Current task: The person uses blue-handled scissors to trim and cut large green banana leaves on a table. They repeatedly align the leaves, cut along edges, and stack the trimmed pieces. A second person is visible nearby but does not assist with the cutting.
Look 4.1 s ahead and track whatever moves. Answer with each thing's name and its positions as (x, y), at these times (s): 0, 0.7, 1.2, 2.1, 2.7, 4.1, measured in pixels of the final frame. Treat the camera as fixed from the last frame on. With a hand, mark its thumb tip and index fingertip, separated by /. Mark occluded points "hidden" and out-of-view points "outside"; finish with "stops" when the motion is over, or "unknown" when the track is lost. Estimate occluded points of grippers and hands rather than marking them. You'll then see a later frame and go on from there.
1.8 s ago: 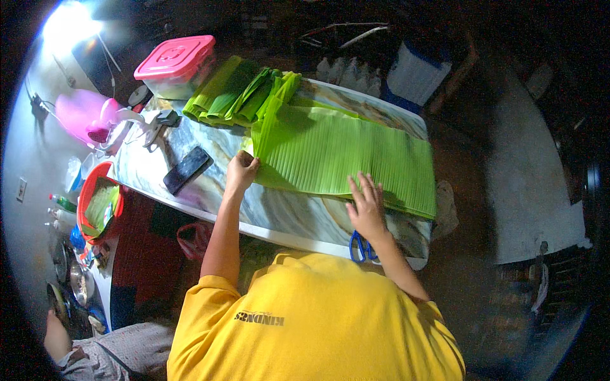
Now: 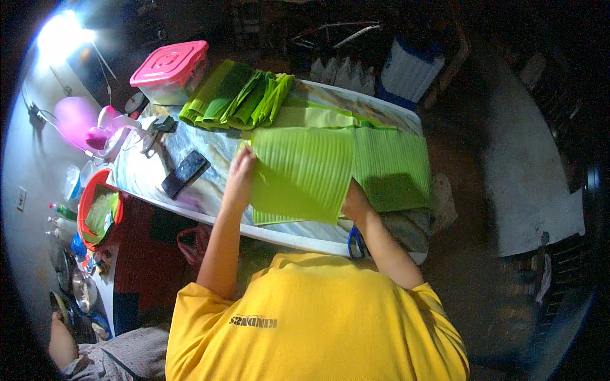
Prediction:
blue-handled scissors: (356, 240) (356, 240) (356, 240) (356, 240) (360, 238) (333, 259)
square-cut banana leaf pieces: (300, 174) (288, 176) (287, 178) (284, 176) (288, 174) (282, 181)
left hand: (251, 154)/(258, 152) (261, 188)/(251, 172) (259, 201)/(250, 196) (264, 211)/(264, 208) (265, 209)/(267, 205) (266, 210)/(262, 209)
right hand: (328, 181)/(325, 168) (318, 170)/(327, 148) (313, 172)/(323, 147) (320, 207)/(318, 194) (366, 241)/(381, 232) (326, 258)/(315, 260)

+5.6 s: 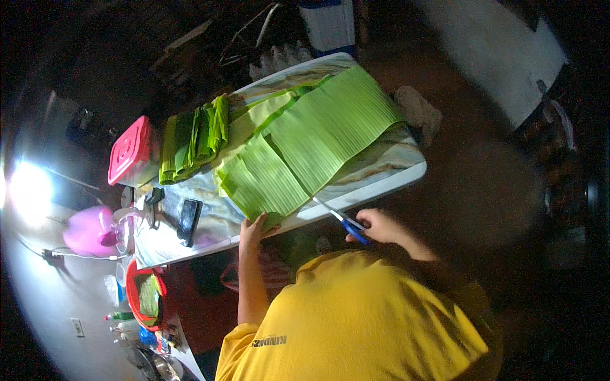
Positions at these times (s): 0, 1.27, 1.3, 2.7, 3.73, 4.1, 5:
blue-handled scissors: (343, 220) (322, 179) (322, 175) (369, 156) (376, 148) stops
square-cut banana leaf pieces: (262, 181) (185, 104) (183, 92) (304, 144) (252, 170) (249, 183) (246, 185)
long light-green banana leaf: (329, 129) (325, 117) (326, 112) (319, 100) (319, 100) (319, 100) (302, 122)
left hand: (264, 213)/(264, 212) (154, 122)/(152, 115) (151, 103)/(149, 98) (305, 170)/(303, 168) (250, 198)/(249, 194) (263, 185)/(240, 175) (292, 159)/(283, 156)
right hand: (350, 230)/(352, 228) (332, 186)/(334, 171) (332, 185)/(333, 169) (371, 163)/(371, 168) (377, 154)/(373, 162) stops

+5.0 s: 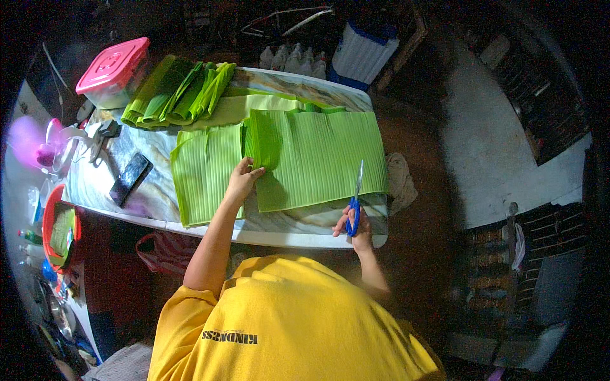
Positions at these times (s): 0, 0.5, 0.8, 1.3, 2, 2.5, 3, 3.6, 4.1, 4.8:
blue-handled scissors: (356, 202) (354, 200) (338, 229) (330, 232) (323, 237) (322, 235) (320, 234) (348, 201) (321, 182) (317, 182)
long light-green banana leaf: (317, 159) (320, 162) (320, 161) (319, 159) (315, 159) (314, 158) (314, 158) (316, 156) (344, 152) (339, 148)
narrow banana leaf strip: hidden hidden hidden hidden hidden hidden hidden hidden (271, 128) (123, 80)
left hand: (265, 170)/(256, 160) (266, 168)/(254, 160) (266, 168)/(257, 159) (260, 166)/(254, 165) (259, 166)/(253, 165) (262, 166)/(256, 166) (264, 166)/(254, 162) (268, 172)/(252, 156) (242, 161)/(247, 151) (126, 90)/(126, 78)
right hand: (353, 209)/(345, 211) (355, 208)/(344, 212) (348, 227)/(327, 240) (334, 235)/(321, 249) (326, 240)/(318, 256) (324, 239)/(316, 254) (321, 238)/(314, 252) (347, 209)/(341, 212) (313, 196)/(331, 172) (316, 198)/(332, 176)

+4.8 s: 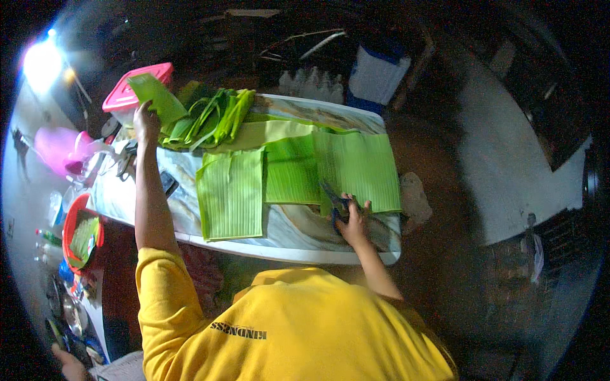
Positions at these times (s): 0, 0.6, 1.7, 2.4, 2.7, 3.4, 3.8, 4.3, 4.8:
blue-handled scissors: (336, 204) (339, 204) (354, 205) (402, 179) (380, 176) (378, 173) (372, 172) (389, 212) (369, 238)
square-cut banana leaf pieces: (232, 194) (232, 194) (239, 189) (362, 146) (355, 178) (352, 174) (346, 173) (345, 173) (354, 172)
long light-green banana leaf: (357, 171) (361, 173) (362, 173) (395, 176) stops
narrow banana leaf strip: (158, 100) (204, 136) (183, 190) stops
left hand: (161, 110)/(161, 99) (190, 160)/(192, 134) (225, 203)/(216, 200) (334, 144)/(335, 132) (332, 181)/(330, 178) (328, 189)/(322, 193) (329, 203)/(329, 202) (322, 197)/(321, 196) (319, 187)/(315, 188)
right hand: (335, 218)/(351, 198) (334, 218)/(349, 196) (346, 213)/(358, 201) (388, 181)/(382, 185) (369, 187)/(380, 181) (368, 189)/(377, 177) (363, 185)/(374, 177) (382, 217)/(381, 220) (373, 236)/(356, 249)

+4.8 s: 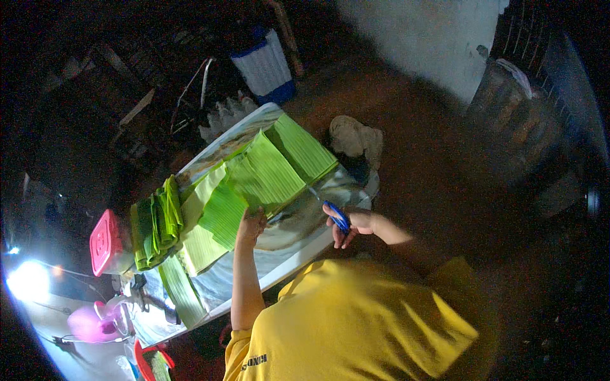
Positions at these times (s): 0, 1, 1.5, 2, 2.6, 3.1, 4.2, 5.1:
blue-handled scissors: (330, 210) (329, 212) (326, 212) (324, 219) (293, 180) (304, 168) (314, 64) (186, 190)
square-cut banana leaf pieces: (267, 174) (260, 181) (258, 182) (256, 184) (240, 193) (226, 231) (210, 245) (212, 254)
long light-green banana leaf: (302, 148) (302, 148) (302, 148) (302, 148) (278, 153) (286, 137) (287, 80) hidden
long glossy green banana leaf: (225, 211) (225, 211) (225, 211) (225, 211) (225, 211) (252, 182) (237, 174) (200, 186)
left hand: (262, 207)/(260, 210) (253, 215)/(255, 217) (260, 216)/(257, 216) (252, 218)/(257, 216) (244, 229)/(241, 221) (235, 265)/(233, 260) (226, 264)/(223, 260) (241, 266)/(241, 258)
right hand: (330, 206)/(331, 227) (327, 209)/(330, 230) (322, 207)/(327, 227) (320, 224)/(326, 233) (307, 184)/(300, 168) (320, 174)/(305, 149) (301, 85)/(311, 72) (207, 189)/(193, 183)

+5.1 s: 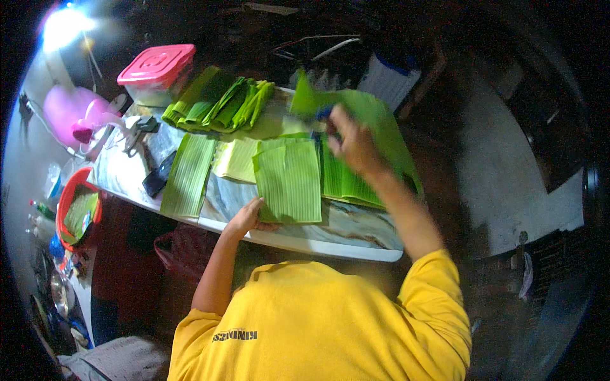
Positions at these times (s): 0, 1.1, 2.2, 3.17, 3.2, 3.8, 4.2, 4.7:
blue-handled scissors: (318, 114) (295, 222) (322, 247) (316, 250) (316, 250) (334, 248) (317, 204) (316, 205)
square-cut banana leaf pieces: (289, 181) (255, 175) stops
long glossy green banana leaf: (374, 138) (323, 175) (322, 183) (317, 184) (317, 184) (319, 181) (349, 172) (343, 165)
torn banana leaf section: hidden hidden hidden hidden hidden hidden (273, 176) (217, 146)
left hand: (269, 207)/(269, 199) (247, 208)/(246, 202) (263, 223)/(249, 203) (261, 221)/(254, 212) (260, 221)/(255, 211) (256, 213)/(251, 203) (260, 210)/(252, 189) (169, 180)/(168, 167)
right hand: (333, 134)/(332, 118) (311, 221)/(307, 214) (325, 244)/(319, 266) (323, 244)/(314, 266) (322, 243)/(313, 265) (329, 248)/(330, 250) (315, 214)/(325, 189) (314, 214)/(326, 193)

